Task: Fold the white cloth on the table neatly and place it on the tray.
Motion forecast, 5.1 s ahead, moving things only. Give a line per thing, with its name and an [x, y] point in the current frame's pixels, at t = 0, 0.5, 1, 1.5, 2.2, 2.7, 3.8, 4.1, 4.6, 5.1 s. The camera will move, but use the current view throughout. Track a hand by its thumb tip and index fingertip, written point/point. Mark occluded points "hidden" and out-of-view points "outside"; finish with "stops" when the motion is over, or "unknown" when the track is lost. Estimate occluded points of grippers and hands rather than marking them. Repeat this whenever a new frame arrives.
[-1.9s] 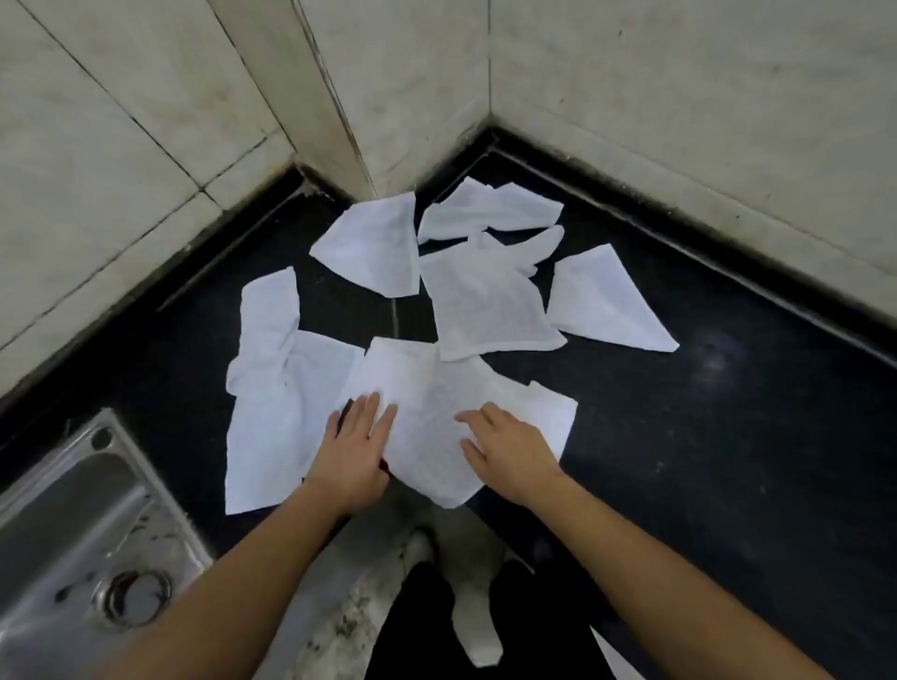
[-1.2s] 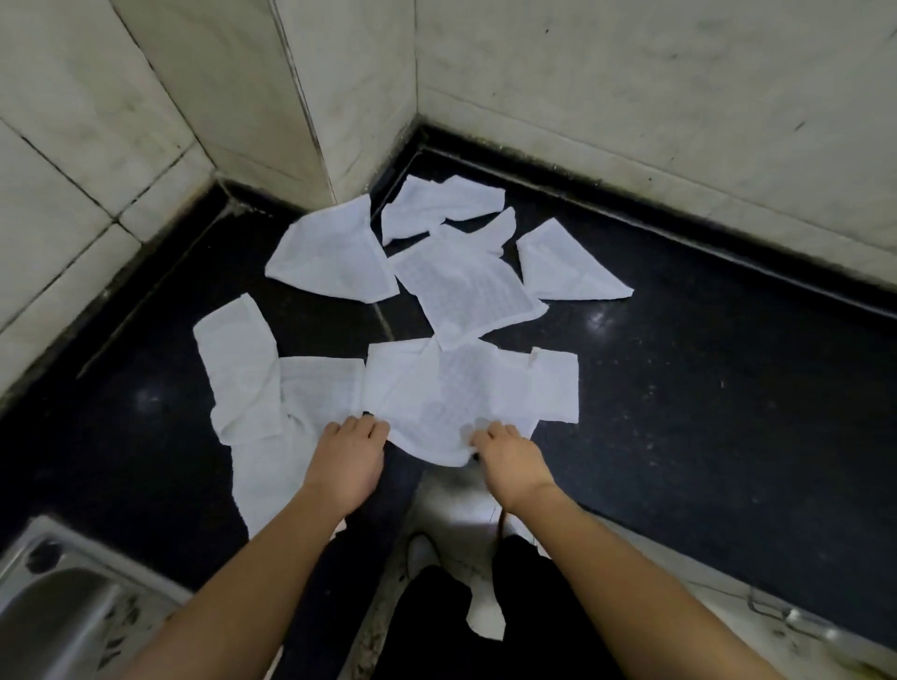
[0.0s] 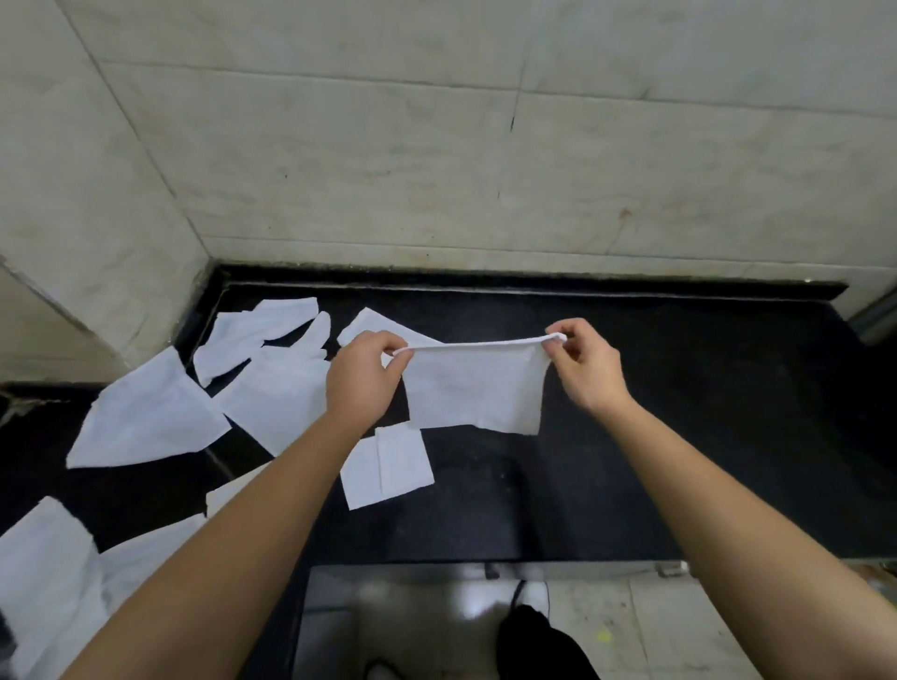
white cloth: [474, 384] [526, 328] [509, 459] [507, 447] [498, 433] [491, 431] [503, 434] [514, 457] [519, 458] [493, 458]
left hand: [405, 349]/[403, 351] [463, 346]/[459, 348] [453, 542]/[459, 534] [453, 473]/[447, 464] [438, 414]/[431, 414] [477, 435]/[464, 406] [477, 440]/[458, 406] [487, 460]/[464, 425] [526, 478]/[502, 433] [437, 460]/[433, 450]
right hand: [549, 337]/[547, 335] [589, 331]/[584, 332] [599, 532]/[590, 510] [578, 452]/[576, 457] [549, 401]/[550, 412] [499, 418]/[500, 390] [546, 424]/[556, 428] [560, 453]/[567, 453] [563, 443]/[563, 449] [510, 435]/[512, 431]

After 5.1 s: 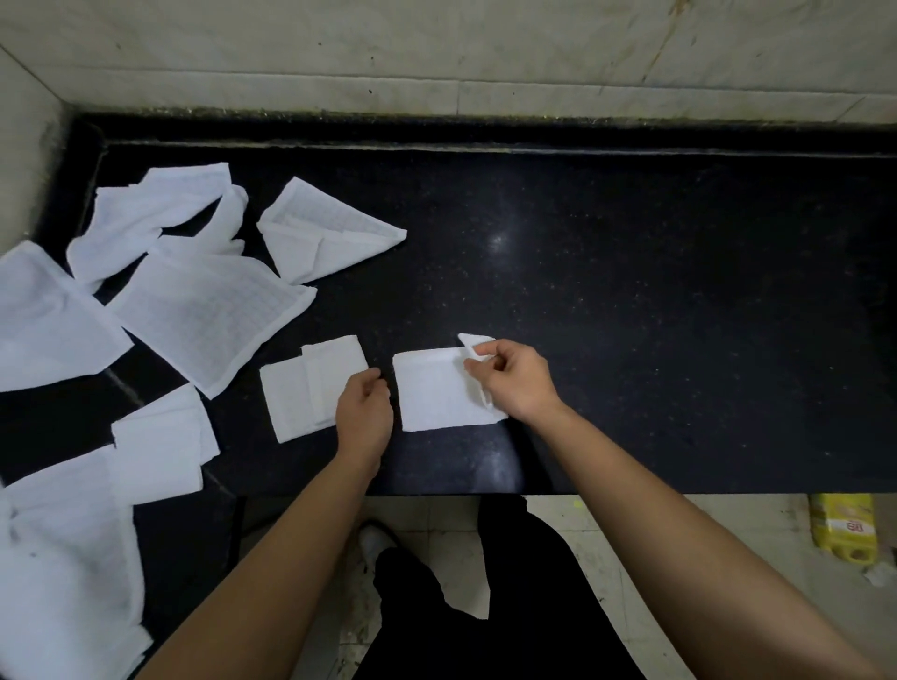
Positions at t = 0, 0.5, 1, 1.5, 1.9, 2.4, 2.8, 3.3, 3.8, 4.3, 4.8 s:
white cloth: [446, 387] [432, 381] [430, 390] [435, 389] [432, 388] [435, 379] [398, 373] [579, 450] outside outside outside
left hand: [379, 387]/[378, 371] [367, 391]/[378, 373] [416, 404]/[402, 356] [414, 410]/[399, 356] [401, 440]/[398, 407] [375, 417]/[368, 379] [328, 330]/[373, 361] [548, 422]/[555, 403] outside outside outside
right hand: [469, 359]/[473, 352] [400, 388]/[405, 371] [443, 406]/[448, 351] [451, 411]/[468, 342] [460, 371]/[477, 361] [438, 363]/[448, 363] [428, 351]/[430, 320] [637, 429]/[619, 406] outside outside outside

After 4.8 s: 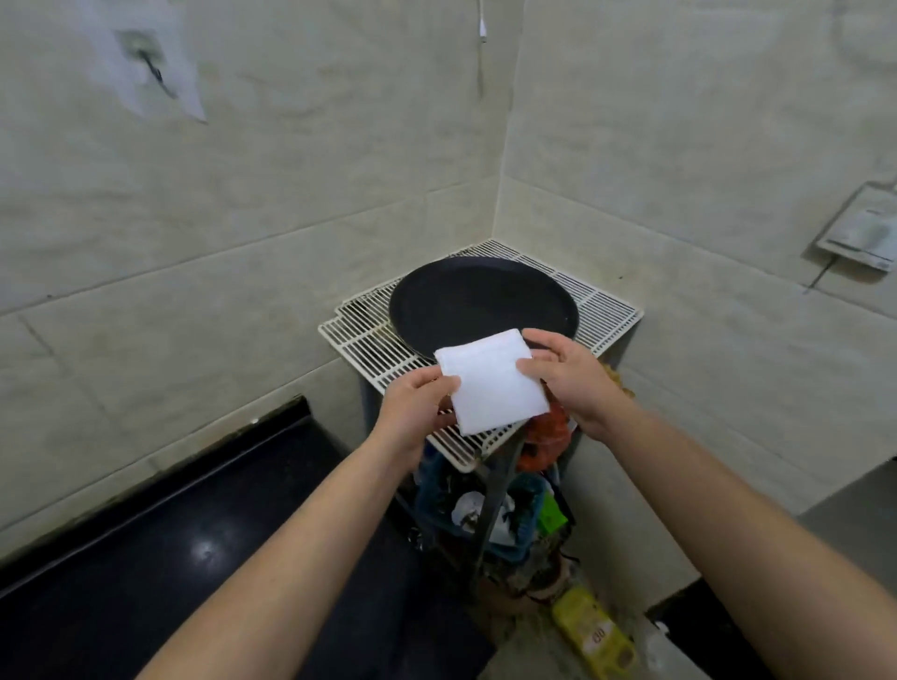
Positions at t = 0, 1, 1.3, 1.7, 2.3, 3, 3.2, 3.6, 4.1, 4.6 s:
white cloth: [492, 380] [448, 309] [451, 306] [467, 300] hidden hidden hidden hidden hidden hidden
left hand: [455, 382]/[462, 376] [424, 329]/[407, 317] [418, 317]/[404, 307] [300, 377]/[228, 357] unknown
right hand: [521, 365]/[521, 336] [463, 300]/[452, 288] [466, 289]/[454, 275] [357, 299]/[350, 263] unknown

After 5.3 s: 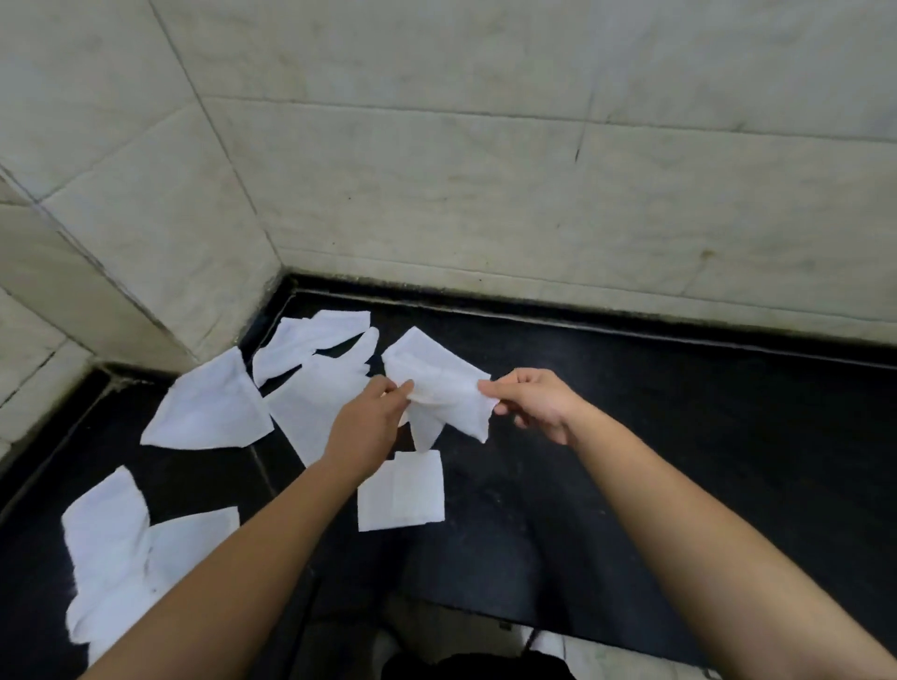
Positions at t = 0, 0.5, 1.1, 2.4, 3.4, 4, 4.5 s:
white cloth: [446, 398] [500, 431] [521, 367] [505, 464] [493, 462] [509, 458] [513, 461]
left hand: [397, 410]/[406, 382] [422, 426]/[440, 436] [464, 354]/[437, 333] [449, 440]/[437, 437] [473, 466]/[461, 431] [514, 468]/[501, 427] [520, 473]/[504, 431]
right hand: [479, 388]/[494, 395] [573, 412]/[570, 406] [600, 345]/[598, 330] [561, 434]/[561, 444] [511, 458]/[516, 423] [549, 453]/[569, 452] [551, 449]/[558, 454]

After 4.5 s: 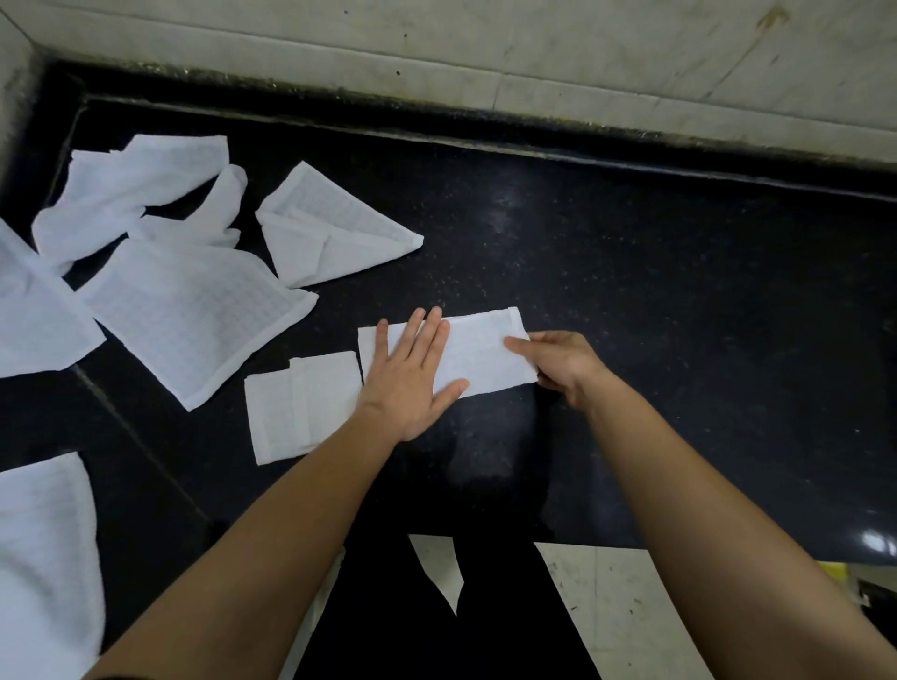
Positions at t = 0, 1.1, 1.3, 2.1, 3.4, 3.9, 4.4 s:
white cloth: [454, 355] [414, 377] [415, 377] [428, 383] [425, 371] [448, 334] [456, 350]
left hand: [464, 375]/[441, 317] [353, 360]/[364, 358] [375, 380]/[380, 365] [406, 420]/[403, 397] [409, 411]/[390, 338] [367, 328]/[342, 309] [417, 304]/[439, 306]
right hand: [504, 339]/[512, 343] [400, 370]/[410, 343] [452, 380]/[446, 353] [451, 382]/[453, 331] [448, 351]/[472, 344] [442, 317]/[459, 300] [501, 340]/[496, 311]

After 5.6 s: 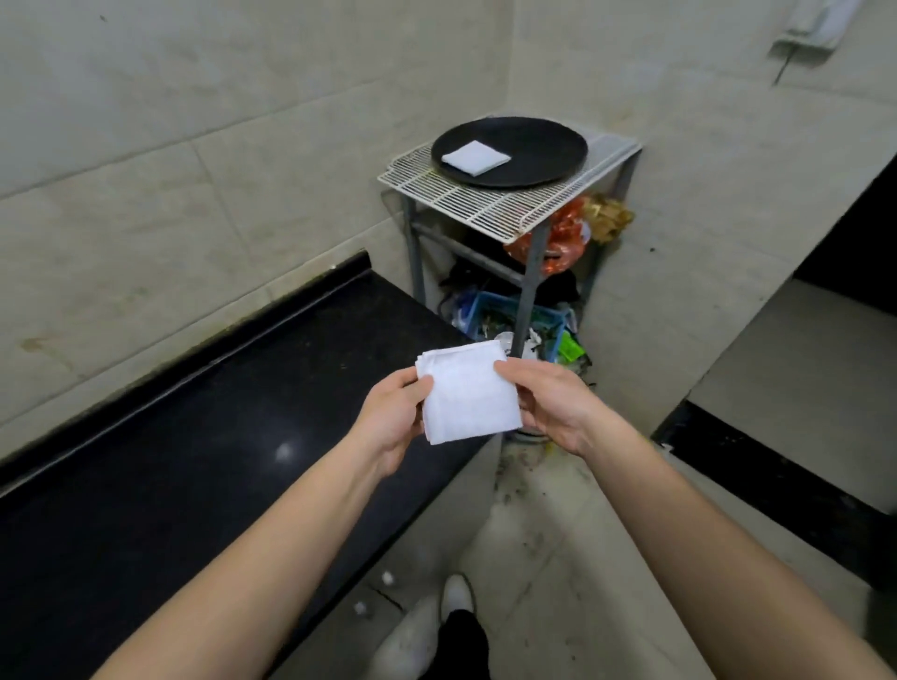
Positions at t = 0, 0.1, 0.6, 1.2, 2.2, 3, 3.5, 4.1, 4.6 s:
white cloth: [468, 393] [488, 330] [527, 167] [539, 116] [537, 105] [521, 104] hidden hidden hidden
left hand: [430, 379]/[440, 372] [452, 323]/[461, 320] [498, 167]/[507, 170] [511, 140]/[496, 141] [500, 129]/[491, 129] [307, 240]/[227, 236] outside outside outside
right hand: [496, 368]/[489, 365] [514, 314]/[508, 313] [550, 156]/[545, 161] [540, 122]/[532, 118] [540, 117]/[527, 119] [340, 180]/[304, 149] [8, 631]/outside outside outside

